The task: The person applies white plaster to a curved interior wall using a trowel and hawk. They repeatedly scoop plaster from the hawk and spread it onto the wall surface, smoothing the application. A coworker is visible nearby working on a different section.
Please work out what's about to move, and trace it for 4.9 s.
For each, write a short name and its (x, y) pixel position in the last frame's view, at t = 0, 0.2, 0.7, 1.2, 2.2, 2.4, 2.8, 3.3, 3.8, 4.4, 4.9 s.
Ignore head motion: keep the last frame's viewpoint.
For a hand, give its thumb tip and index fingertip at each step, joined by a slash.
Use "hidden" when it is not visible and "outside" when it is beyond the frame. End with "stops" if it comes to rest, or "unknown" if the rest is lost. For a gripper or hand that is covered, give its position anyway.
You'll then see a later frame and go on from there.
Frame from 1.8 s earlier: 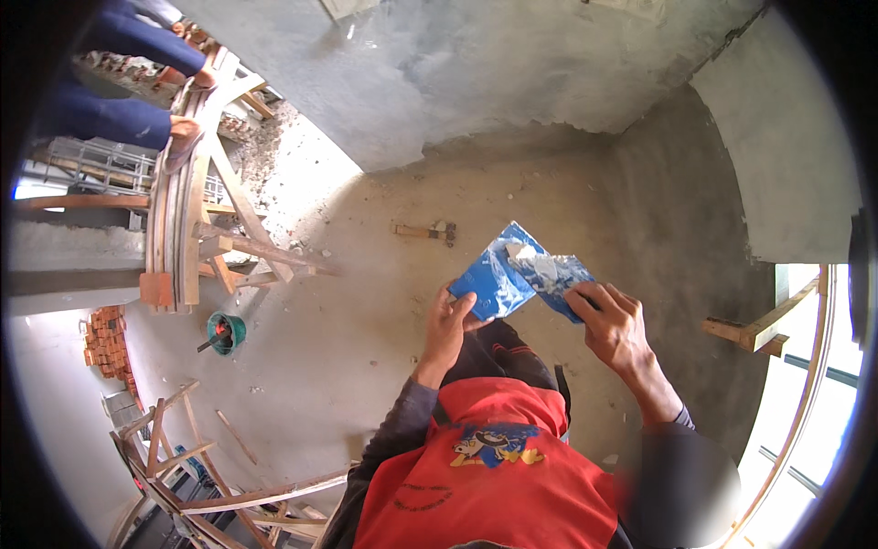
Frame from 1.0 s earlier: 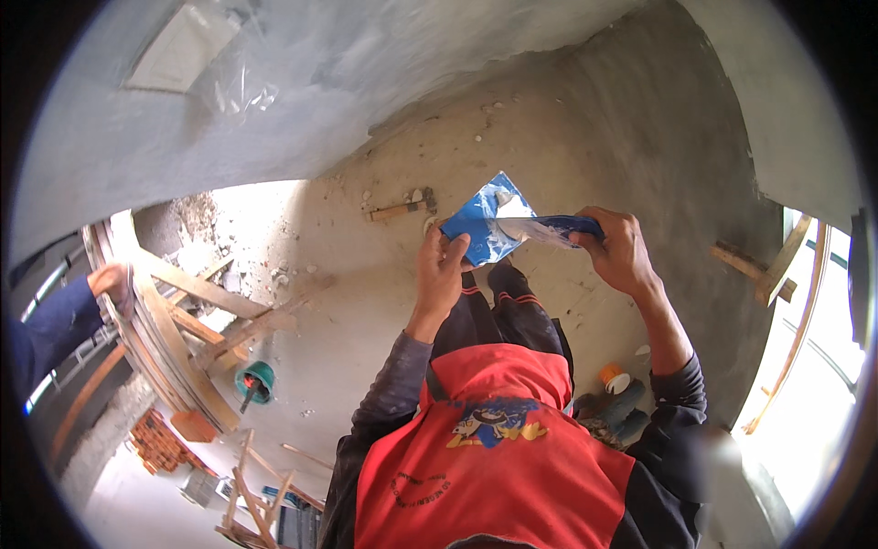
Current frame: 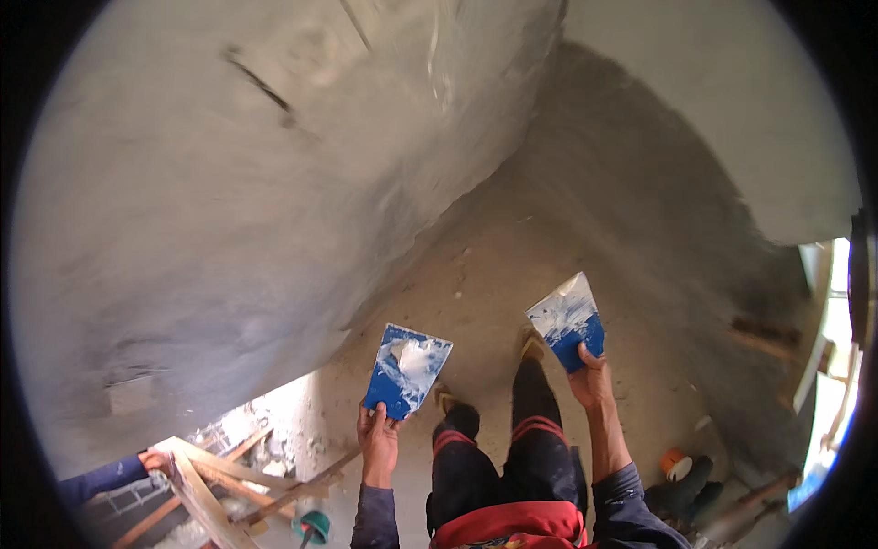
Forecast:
wide blue plastic scraper with a lump of plaster: (406, 371) (406, 371) (406, 371) (388, 377) (378, 445) (374, 446) (353, 438) (347, 426) (351, 435) (348, 437) (350, 421)
blue plastic scraper with plaster-coated edge: (568, 321) (522, 296) (484, 274) (444, 249) (418, 308) (481, 262) (402, 299) (481, 240) (370, 334) (350, 342) (387, 306)
left hand: (378, 403)/(375, 391) (386, 403)/(382, 393) (388, 398)/(384, 388) (380, 408)/(375, 399) (389, 471)/(381, 465) (389, 473)/(379, 464) (360, 465)/(355, 456) (352, 451)/(345, 442) (353, 458)/(350, 452) (349, 458)/(344, 451) (348, 446)/(344, 439)
right hand: (580, 338)/(578, 321) (537, 317)/(539, 305) (496, 294)/(502, 283) (446, 277)/(445, 265) (431, 325)/(426, 313) (482, 283)/(487, 268) (411, 318)/(404, 303) (483, 258)/(491, 244) (388, 349)/(376, 340) (356, 362)/(350, 351) (394, 321)/(387, 312)

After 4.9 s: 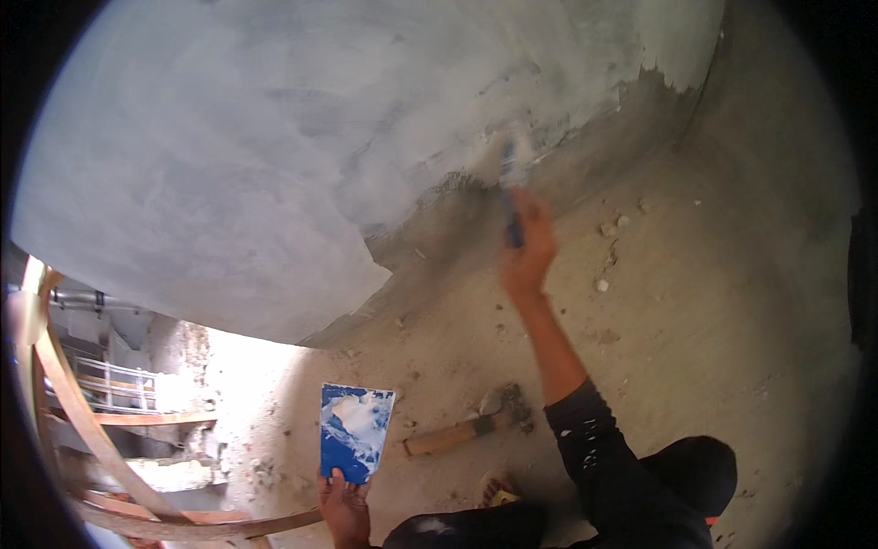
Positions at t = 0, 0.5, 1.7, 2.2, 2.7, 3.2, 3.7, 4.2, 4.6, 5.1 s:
wide blue plastic scraper with a lump of plaster: (354, 431) (335, 461) (354, 456) (363, 458) (367, 457) (367, 458) (367, 458) (360, 457) stops
blue plastic scraper with plaster-coated edge: (514, 185) (463, 210) (418, 253) (425, 242) (436, 280) (374, 316) (392, 302) (524, 184) (448, 280) (518, 188)
left hand: (334, 475)/(330, 461) (327, 507)/(321, 491) (339, 490)/(334, 477) (346, 490)/(343, 479) (347, 488)/(346, 476) (350, 489)/(347, 478) (350, 489)/(347, 477) (347, 490)/(344, 479) (348, 490)/(346, 479) (359, 495)/(352, 483)
right hand: (513, 233)/(515, 190) (449, 266)/(456, 218) (429, 287)/(400, 270) (452, 280)/(419, 260) (464, 318)/(437, 296) (401, 358)/(381, 326) (409, 344)/(387, 315) (515, 226)/(526, 187) (475, 319)/(461, 295) (550, 225)/(525, 211)

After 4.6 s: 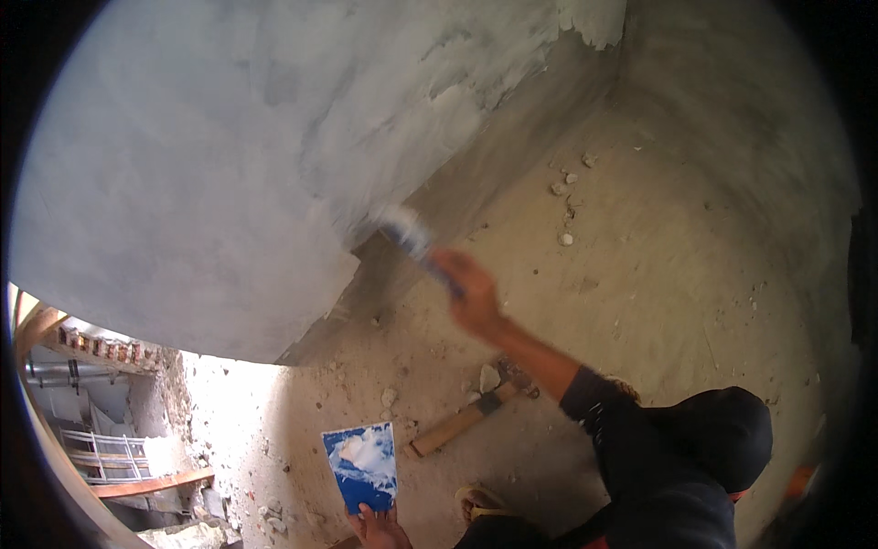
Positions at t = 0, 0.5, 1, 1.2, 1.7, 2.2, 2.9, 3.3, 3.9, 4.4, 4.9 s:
wide blue plastic scraper with a lump of plaster: (362, 467) (362, 466) (353, 475) (355, 473) (346, 479) (353, 486) (369, 470) (388, 427) (401, 421) (426, 389) (398, 404)
blue plastic scraper with plaster-coated edge: (416, 247) (467, 140) (488, 92) (464, 225) (560, 48) (572, 86) (588, 62) (454, 184) (416, 234) (623, 19) (607, 137)
left hand: (364, 509)/(358, 497) (376, 511)/(366, 500) (366, 522)/(349, 512) (378, 518)/(354, 508) (355, 517)/(345, 509) (362, 523)/(348, 516) (375, 509)/(363, 502) (391, 470)/(380, 459) (393, 461)/(383, 452) (402, 430)/(392, 420) (398, 448)/(376, 439)
right hand: (452, 284)/(433, 256) (505, 171)/(478, 158) (511, 132)/(495, 102) (492, 243)/(471, 221) (560, 77)/(564, 50) (568, 122)/(576, 97) (590, 84)/(594, 61) (480, 226)/(466, 187) (441, 268)/(419, 237) (661, 63)/(635, 26) (626, 170)/(621, 144)

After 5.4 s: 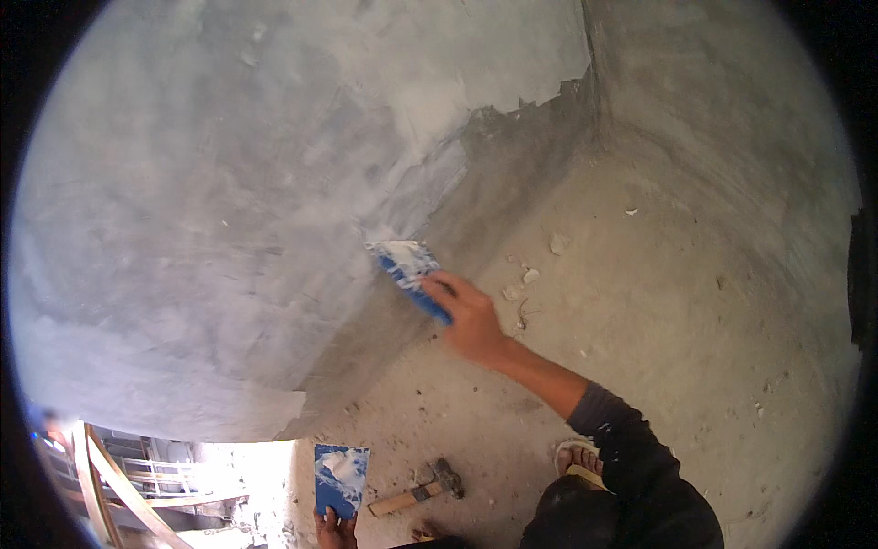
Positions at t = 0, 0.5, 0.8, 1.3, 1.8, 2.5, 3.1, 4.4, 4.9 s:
blue plastic scraper with plaster-coated edge: (413, 276) (452, 214) (489, 146) (453, 206) (452, 231) (420, 294) (472, 260) (566, 164) (470, 261)
left hand: (338, 511)/(328, 502) (325, 511)/(323, 504) (336, 520)/(325, 514) (322, 507)/(323, 494) (321, 500)/(321, 486) (326, 499)/(326, 485) stops
right hand: (449, 302)/(426, 267) (483, 233)/(455, 222) (497, 185)/(493, 138) (488, 253)/(465, 219) (484, 277)/(456, 245) (446, 340)/(429, 301) (468, 291)/(470, 238) (562, 200)/(575, 168) (486, 297)/(477, 260)

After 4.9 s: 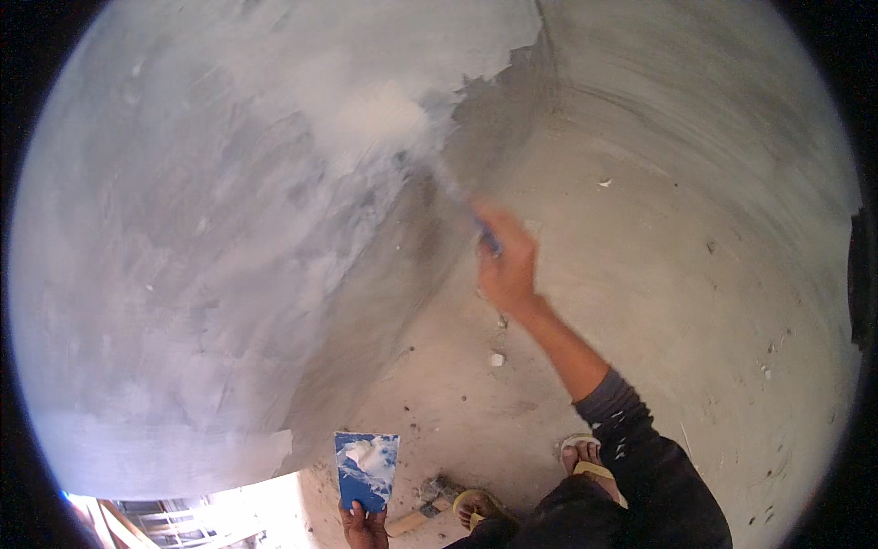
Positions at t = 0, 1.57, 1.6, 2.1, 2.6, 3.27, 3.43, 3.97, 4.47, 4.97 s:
blue plastic scraper with plaster-coated edge: (464, 206) (499, 125) (489, 133) (422, 157) (492, 109) (353, 228) (347, 277) (380, 232) (437, 158) (440, 318)
left hand: (357, 503)/(350, 493) (351, 504)/(346, 491) (351, 504)/(345, 492) (344, 505)/(342, 493) (347, 504)/(343, 493) (348, 507)/(345, 496) (347, 508)/(345, 498) (350, 515)/(347, 505) (362, 519)/(356, 511) (369, 518)/(363, 510)
right hand: (485, 241)/(471, 201) (509, 161)/(500, 124) (502, 168)/(490, 130) (424, 206)/(426, 150) (497, 143)/(496, 103) (374, 273)/(347, 237) (383, 310)/(348, 283) (393, 284)/(376, 232) (435, 213)/(430, 157) (483, 346)/(454, 326)

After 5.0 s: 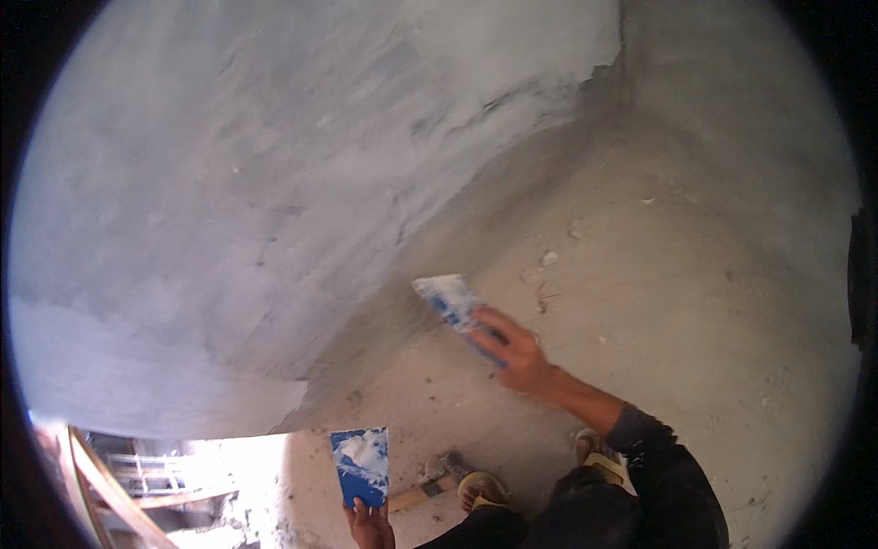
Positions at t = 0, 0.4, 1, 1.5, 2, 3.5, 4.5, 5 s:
wide blue plastic scraper with a lump of plaster: (361, 465) (380, 445) (363, 431) (351, 450) (352, 418) (435, 386) (421, 390) (421, 398)
blue plastic scraper with plaster-coated edge: (460, 314) (660, 217) (588, 110) (463, 207) (450, 218) (503, 404) (460, 242) (441, 230)
left hand: (359, 500)/(354, 489) (356, 475)/(356, 463) (337, 463)/(336, 443) (328, 480)/(324, 464) (334, 453)/(332, 439) (415, 408)/(417, 398) (398, 420)/(395, 412) (398, 424)/(396, 418)
right hand: (500, 348)/(474, 328) (702, 269)/(675, 244) (592, 149)/(597, 118) (481, 241)/(476, 206) (457, 261)/(455, 222) (530, 402)/(522, 389) (489, 272)/(481, 239) (462, 259)/(455, 220)

